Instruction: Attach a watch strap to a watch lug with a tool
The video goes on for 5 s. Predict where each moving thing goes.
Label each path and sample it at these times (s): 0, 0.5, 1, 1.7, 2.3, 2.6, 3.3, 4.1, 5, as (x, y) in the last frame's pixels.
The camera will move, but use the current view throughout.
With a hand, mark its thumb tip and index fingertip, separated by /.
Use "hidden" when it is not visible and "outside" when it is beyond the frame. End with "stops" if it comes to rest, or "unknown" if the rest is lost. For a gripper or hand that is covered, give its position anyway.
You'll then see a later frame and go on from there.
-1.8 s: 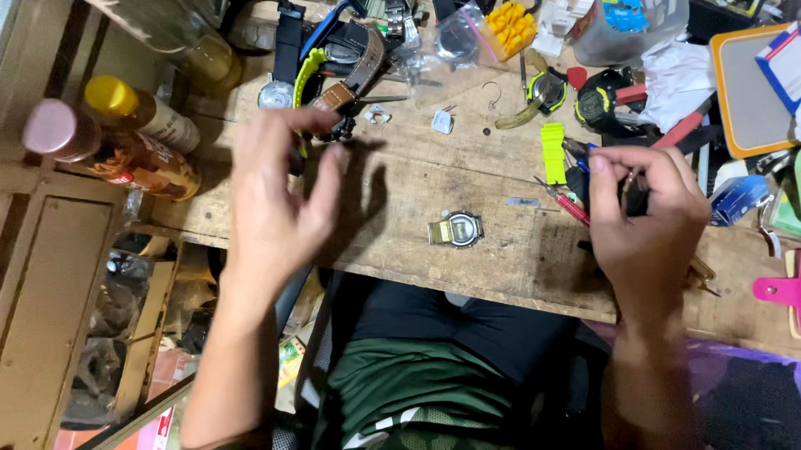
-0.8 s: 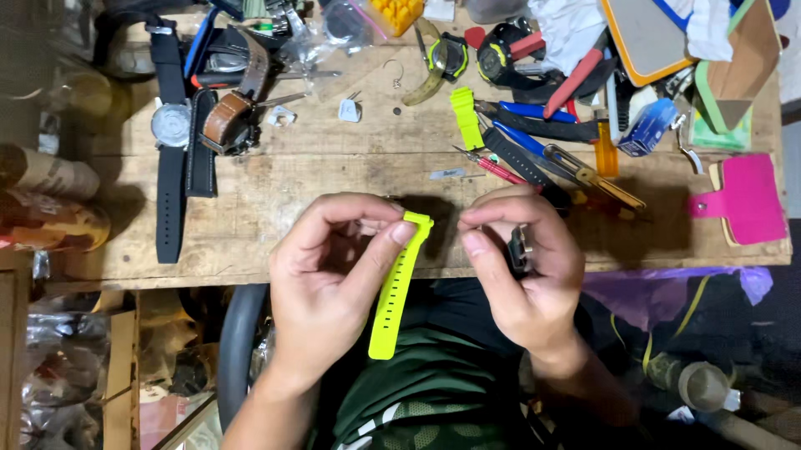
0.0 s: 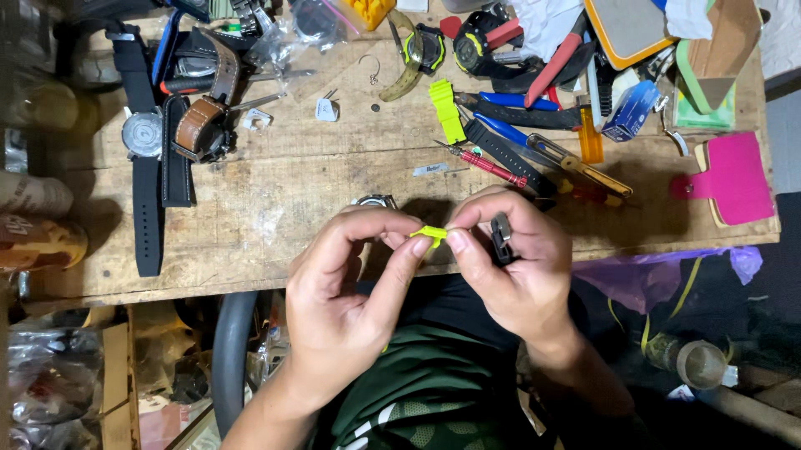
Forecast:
neon yellow long strap with holes: (428, 240) (438, 245) (434, 250) (445, 265) (375, 245) (253, 153) (223, 202) stops
neon yellow short strap with buckle: (447, 112) (447, 112) (447, 112) (447, 112) (447, 112) (447, 112) (447, 112) (447, 112) (404, 91)
black short strap with buckle: (502, 239) (488, 249) (482, 252) (485, 254) (499, 233) (470, 221) (470, 194) hidden hidden
left hand: (420, 243)/(411, 230) (428, 245)/(424, 229) (416, 258)/(411, 254) (434, 270)/(427, 263) (359, 258)/(349, 247) (241, 161)/(241, 149) (207, 221)/(207, 212) (206, 263)/(205, 263) (205, 205)/(201, 200)
right hand: (454, 231)/(461, 226) (461, 236)/(466, 231) (452, 247)/(457, 239) (454, 267)/(462, 258) (466, 237)/(476, 237) (450, 217)/(460, 207) (463, 202)/(466, 175) (459, 190)/(463, 180) (394, 122)/(428, 118)

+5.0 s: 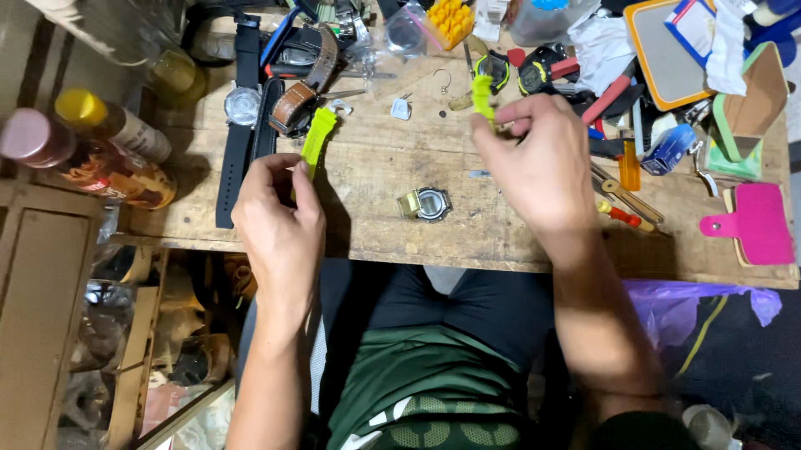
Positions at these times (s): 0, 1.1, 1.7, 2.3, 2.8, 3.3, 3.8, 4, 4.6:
neon yellow short strap with buckle: (483, 98) (314, 144) stops
black long strap with holes: hidden (552, 156) (482, 231) (474, 234) (491, 237) (502, 238) (507, 254) (499, 263) (508, 223)
left hand: (301, 166)/(297, 161) (371, 216)/(369, 214) (467, 249)/(467, 201) (464, 236)/(472, 208) (482, 247)/(480, 221) (491, 251)/(490, 227) (498, 261)/(497, 244) (493, 257)/(490, 241) (492, 240)/(489, 232)
right hand: (474, 120)/(501, 123) (548, 170)/(565, 171) (491, 257)/(509, 257) (524, 234)/(546, 209) (511, 245)/(526, 206) (518, 247)/(563, 232) (512, 255)/(547, 233) (505, 259)/(529, 232) (512, 237)/(518, 220)

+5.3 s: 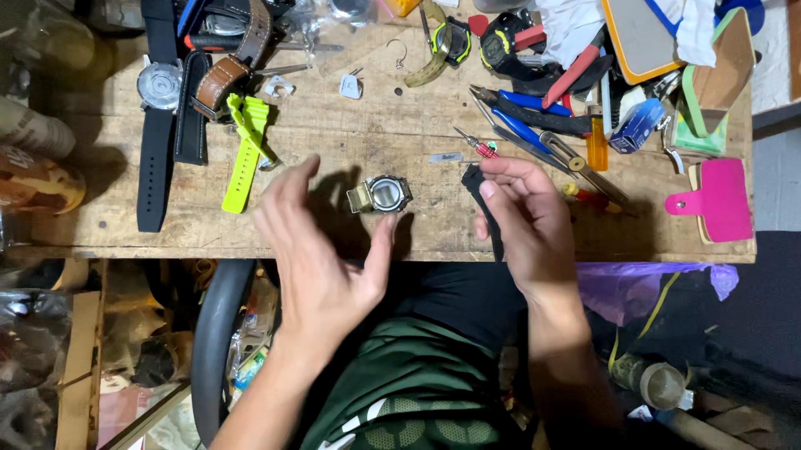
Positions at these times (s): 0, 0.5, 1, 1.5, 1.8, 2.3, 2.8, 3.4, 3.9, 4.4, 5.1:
black long strap with holes: (486, 209) (459, 198) (445, 189) (435, 193) (431, 194) (437, 195) (425, 190) (427, 208) (409, 186) (405, 214) (402, 213)
digital watch with translucent yellowish strap: (386, 194) (384, 183) (388, 180) (385, 181) (383, 181) (382, 180) (383, 184) (356, 185) (355, 194) (346, 198) (344, 198)
left hand: (393, 221)/(312, 161) (396, 208)/(367, 175) (388, 201)/(397, 159) (380, 202)/(390, 162) (380, 205)/(390, 162) (379, 207)/(387, 162) (374, 212)/(388, 170) (379, 182)/(382, 175) (382, 186)/(382, 181) (369, 191)/(369, 185) (373, 193)/(369, 186)
right hand: (489, 185)/(484, 171) (447, 188)/(441, 175) (439, 180)/(437, 166) (427, 181)/(414, 174) (425, 175)/(405, 173) (417, 185)/(420, 171) (414, 186)/(418, 179) (410, 182)/(415, 168) (406, 191)/(414, 172) (396, 192)/(405, 176) (395, 198)/(402, 182)

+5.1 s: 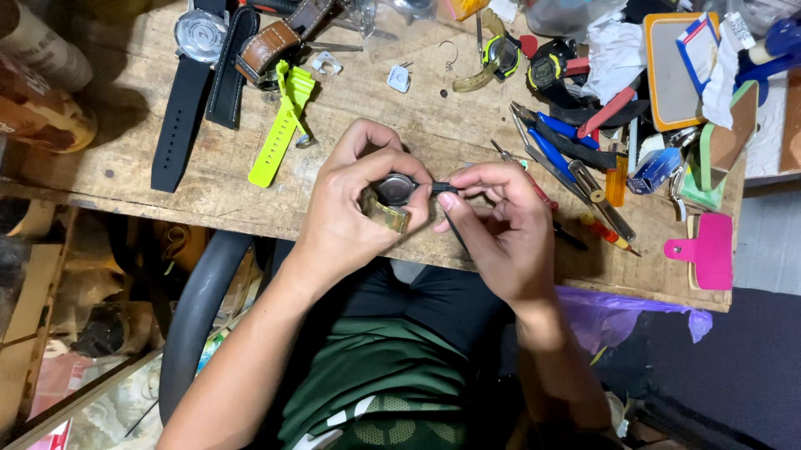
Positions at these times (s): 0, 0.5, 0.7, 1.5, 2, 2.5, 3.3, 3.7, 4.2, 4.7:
black long strap with holes: (451, 215) (444, 226) (442, 224) (432, 191) (449, 206) (459, 224) (440, 232) stops
left hand: (428, 190)/(427, 183) (425, 202)/(419, 194) (437, 206)/(416, 194) (425, 189)/(413, 187) (420, 176)/(421, 168) (437, 191)/(435, 183) (431, 196)/(429, 189) (430, 188)/(429, 182) (417, 196)/(420, 189) (421, 206)/(414, 193)
right hand: (446, 199)/(457, 184) (437, 206)/(448, 192) (436, 203)/(446, 188) (435, 190)/(443, 180) (446, 179)/(460, 169) (448, 192)/(468, 180) (445, 202)/(453, 191) (451, 197)/(456, 191) (446, 202)/(455, 201) (444, 203)/(449, 201)

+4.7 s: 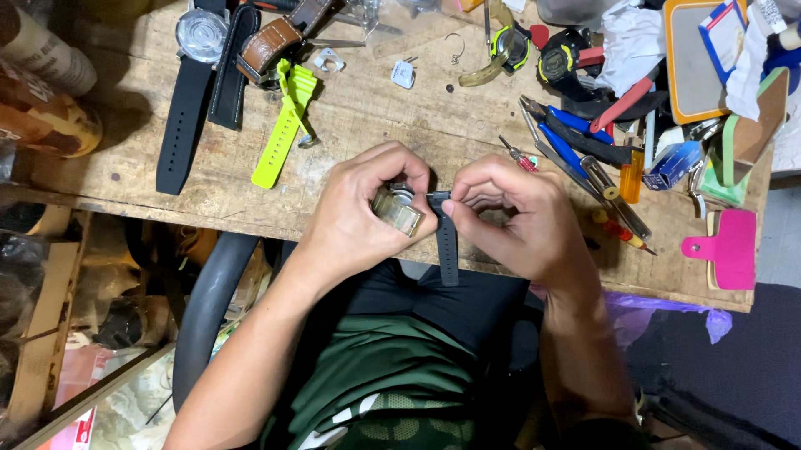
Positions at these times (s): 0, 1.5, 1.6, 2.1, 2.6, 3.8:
black long strap with holes: (447, 239) (474, 220) (473, 220) (466, 205) (461, 195) (437, 167)
digital watch with translucent yellowish strap: (399, 196) (420, 163) (419, 164) (420, 163) (418, 163) (409, 160)
left hand: (426, 209)/(418, 196) (429, 182)/(427, 134) (430, 182)/(428, 137) (430, 183)/(429, 139) (431, 182)/(428, 141) (422, 171)/(410, 146)
right hand: (449, 206)/(455, 204) (467, 189)/(464, 167) (464, 189)/(467, 168) (460, 189)/(461, 170) (458, 189)/(458, 169) (460, 177)/(432, 149)

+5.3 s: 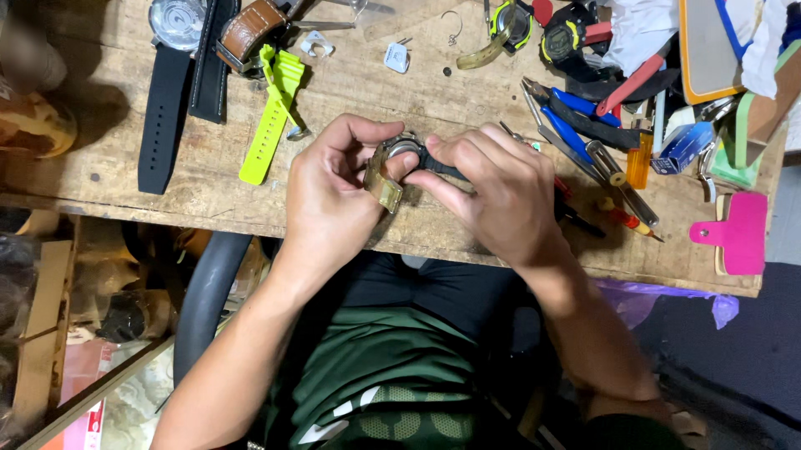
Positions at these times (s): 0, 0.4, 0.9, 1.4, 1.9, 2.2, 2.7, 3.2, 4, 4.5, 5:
black long strap with holes: (444, 167) (439, 164) (444, 176) (442, 179) (451, 177) (456, 178) (480, 186) (479, 195) (488, 196) stops
digital watch with translucent yellowish strap: (403, 150) (405, 147) (406, 152) (403, 153) (407, 154) (413, 154) (414, 154) (410, 186) (423, 181) stops
left hand: (413, 158)/(398, 135) (416, 157)/(400, 135) (416, 158)/(402, 139) (415, 158)/(402, 141) (426, 171)/(413, 131) (433, 169)/(426, 141) (427, 165)/(422, 142) (427, 181)/(420, 163) (439, 181)/(427, 164) stops
right hand: (404, 177)/(434, 152) (408, 177)/(434, 149) (404, 178)/(439, 157) (407, 178)/(440, 170) (414, 177)/(437, 159) (423, 171)/(443, 162) (443, 169)/(452, 170) (621, 192)/(620, 178) (607, 243)/(619, 237) (620, 244)/(621, 230) (624, 228)/(628, 224)

